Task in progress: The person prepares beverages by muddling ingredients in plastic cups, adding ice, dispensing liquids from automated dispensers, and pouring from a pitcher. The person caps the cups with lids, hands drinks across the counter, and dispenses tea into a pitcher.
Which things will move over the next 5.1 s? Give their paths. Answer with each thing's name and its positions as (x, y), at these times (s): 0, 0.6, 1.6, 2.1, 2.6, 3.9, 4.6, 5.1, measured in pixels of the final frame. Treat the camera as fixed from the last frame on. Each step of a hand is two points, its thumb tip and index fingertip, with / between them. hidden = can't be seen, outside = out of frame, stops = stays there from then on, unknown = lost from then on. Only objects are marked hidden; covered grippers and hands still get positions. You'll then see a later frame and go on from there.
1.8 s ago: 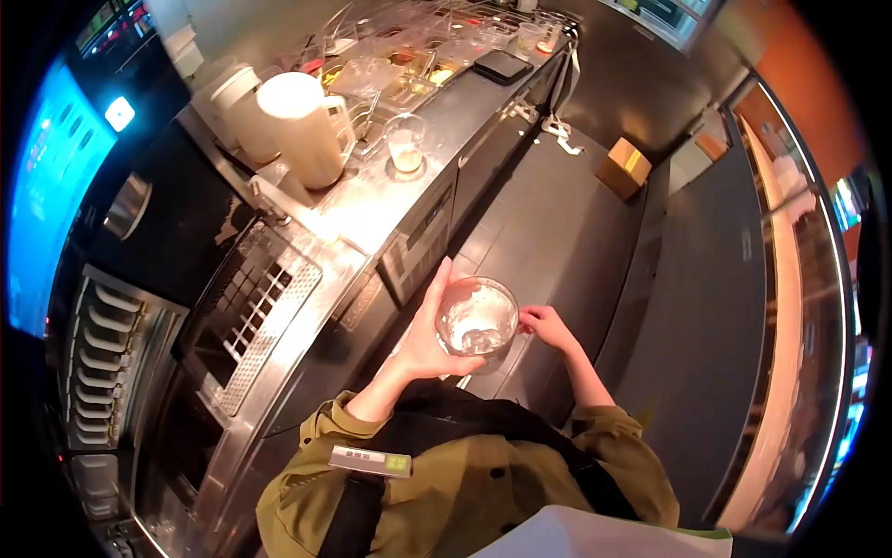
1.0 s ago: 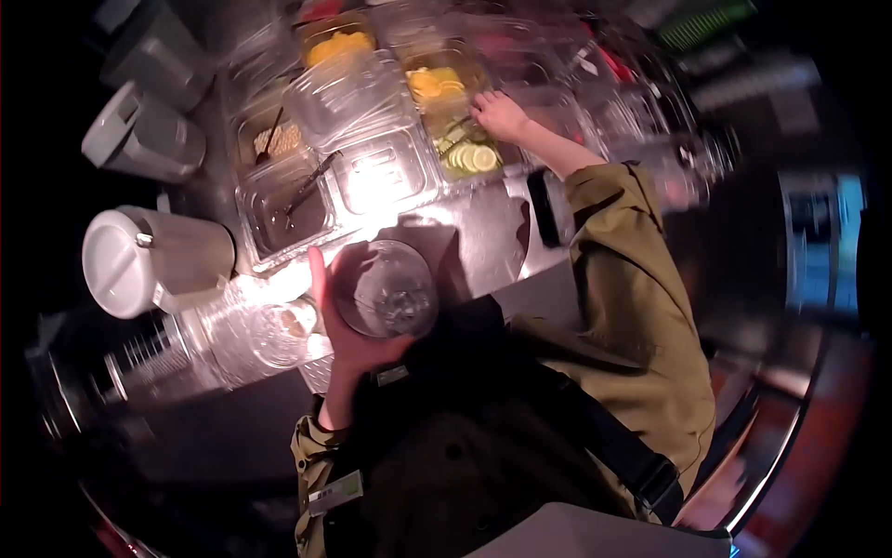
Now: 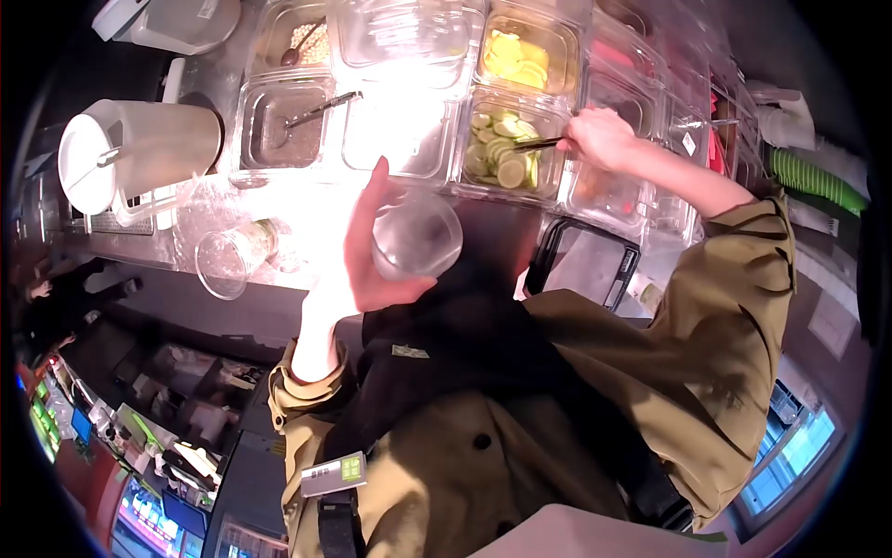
clear plastic shaker cup: (415, 234) (449, 207) (178, 431) (99, 313) (97, 281) (103, 289) (98, 291) (94, 281)
metal tongs: (537, 144) (581, 139) (494, 193) stops
lime slices: (505, 148) (516, 140) (207, 398) (115, 304) (111, 280) hidden hidden hidden
translucent plastic muddler: (151, 184) (151, 184) (151, 184) (107, 216) (64, 341) (78, 303) (67, 324) (66, 309)
left hand: (425, 282)/(379, 161) (459, 253)/(412, 124) (215, 448)/(145, 424) (116, 325)/(79, 301) (113, 304)/(82, 251) (105, 295)/(88, 263) (102, 292)/(86, 273) (102, 287)/(86, 264)
right hand: (564, 145)/(576, 141) (628, 159)/(628, 137) (324, 170)/(328, 137) (116, 239)/(105, 236) (66, 345)/(50, 345) (58, 304)/(53, 299) (52, 334)/(52, 320) (56, 312)/(52, 302)

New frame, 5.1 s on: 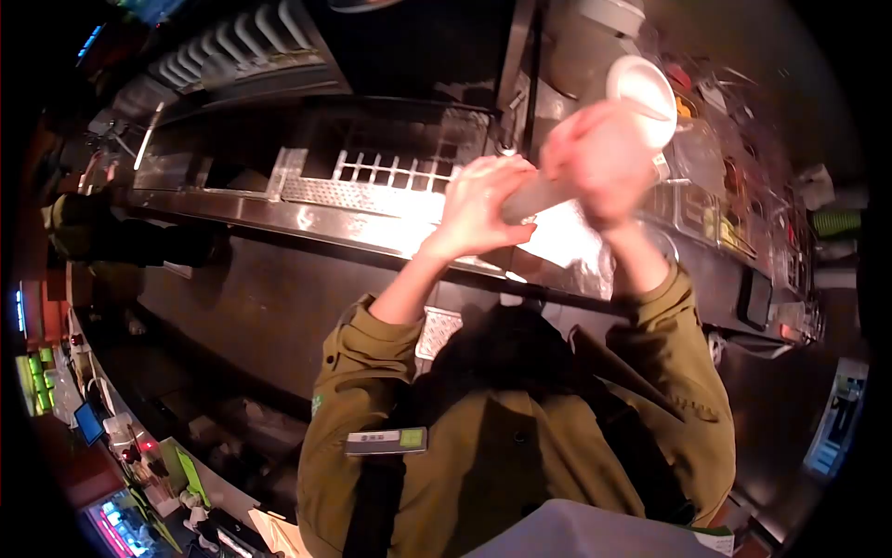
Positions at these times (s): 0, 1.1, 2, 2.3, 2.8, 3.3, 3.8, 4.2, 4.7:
clear plastic shaker cup: (505, 206) (489, 216) (509, 216) (490, 227) (514, 209) (425, 144) (361, 63) (345, 60) (351, 55)
translucent plastic muddler: (557, 186) (526, 198) (615, 182) (557, 185) (779, 239) (532, 144) (489, 173) stops
left hand: (526, 220)/(528, 174) (520, 222)/(521, 181) (518, 227)/(517, 186) (510, 230)/(510, 189) (530, 250)/(518, 151) (413, 108)/(376, 84) (385, 28)/outside (378, 26)/outside (381, 28)/outside
right hand: (554, 168)/(566, 147) (548, 168)/(553, 146) (594, 157)/(614, 143) (539, 170)/(564, 157) (841, 269)/(835, 206) (529, 176)/(545, 152) (426, 47)/(434, 8) outside unknown

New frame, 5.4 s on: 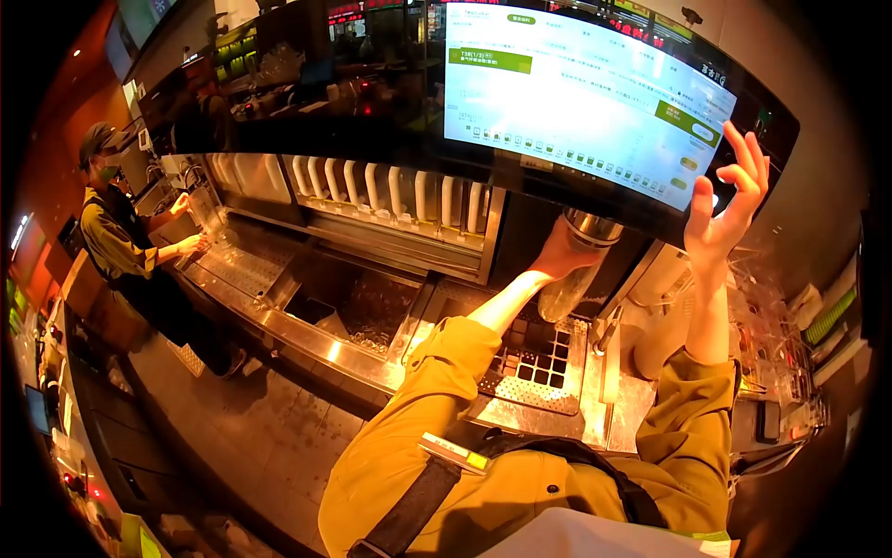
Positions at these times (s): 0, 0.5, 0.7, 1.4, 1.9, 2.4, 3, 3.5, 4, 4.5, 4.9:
clear plastic shaker cup: (571, 275) (569, 276) (569, 273) (571, 275) (576, 278) (577, 277) (573, 276) (578, 276) (579, 276) (486, 288) (268, 293)
left hand: (600, 259)/(586, 202) (602, 257)/(596, 208) (599, 257)/(592, 208) (595, 260)/(583, 208) (605, 256)/(600, 209) (605, 258)/(596, 206) (603, 256)/(592, 205) (605, 259)/(606, 214) (594, 259)/(582, 214) (495, 284)/(449, 242) (265, 286)/(230, 258)
right hand: (698, 168)/(721, 169) (609, 218)/(626, 219) (571, 323)/(588, 321) (576, 400)/(581, 390) (647, 210)/(668, 215) (661, 173)/(685, 184) (670, 188)/(687, 203) (588, 347)/(598, 345) (603, 393)/(600, 387) (602, 300)/(608, 287) (540, 124)/(566, 112)

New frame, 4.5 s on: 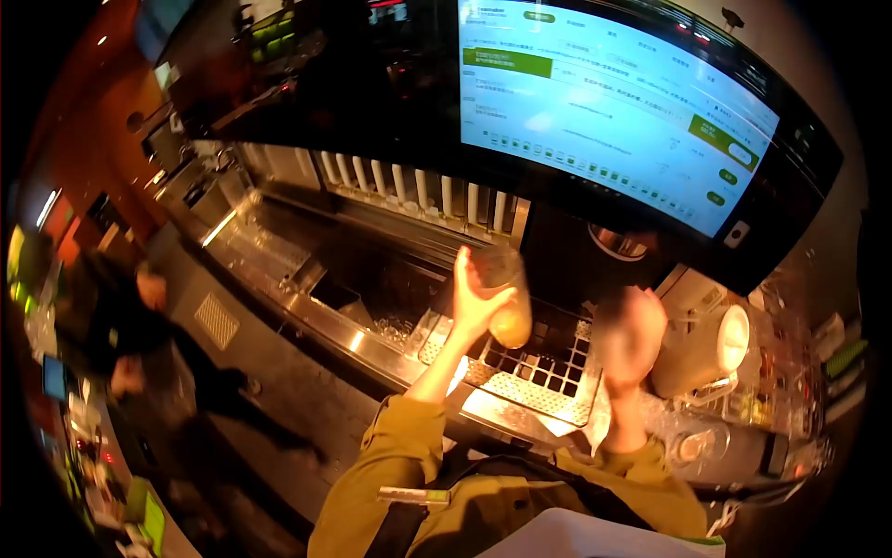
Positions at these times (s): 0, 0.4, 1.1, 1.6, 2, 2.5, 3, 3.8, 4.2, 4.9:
clear plastic shaker cup: (503, 296) (299, 288) (255, 244) (591, 323) (599, 284) (601, 279) (595, 276) (594, 279) (594, 281) (434, 267)
left hand: (513, 293)/(470, 246) (285, 277)/(253, 248) (259, 234)/(238, 211) (589, 304)/(602, 260) (617, 279)/(630, 263) (616, 274)/(629, 251) (606, 269)/(620, 241) (611, 272)/(625, 249) (608, 273)/(614, 264) (412, 251)/(405, 206)
right hand: (616, 326)/(624, 313) (558, 141)/(586, 129) (335, 270)/(337, 272) (551, 425)/(571, 426) (566, 437)/(583, 441) (558, 426)/(576, 426) (557, 427)/(572, 426) (558, 425)/(573, 424) (553, 426)/(569, 426) (431, 352)/(434, 343)

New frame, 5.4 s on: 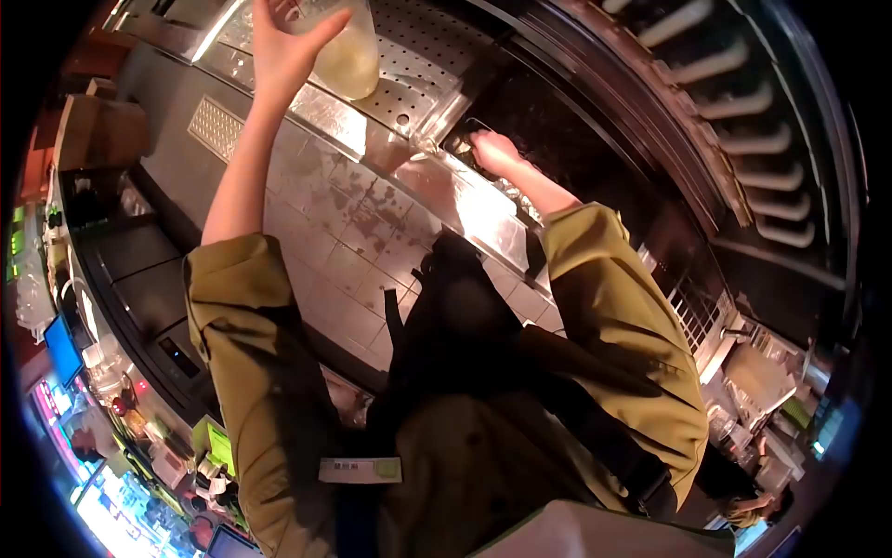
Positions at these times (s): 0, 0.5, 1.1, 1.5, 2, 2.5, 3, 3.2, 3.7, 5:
clear plastic shaker cup: (339, 42) (339, 24) (337, 17) (333, 13) (338, 15) (332, 5) stops
metal ice scoop: (464, 141) (471, 133) (486, 165) (544, 108) outside (517, 166) hidden hidden hidden hidden
left hand: (342, 16)/outside (310, 20)/outside outside outside (325, 0)/outside outside unknown
right hand: (482, 155)/(481, 150) (487, 153)/(490, 155) (529, 138)/(533, 140) (574, 96)/(578, 105) outside (504, 139)/(515, 139) (317, 145)/(340, 150) (237, 105)/(252, 115) (158, 3)/outside unknown

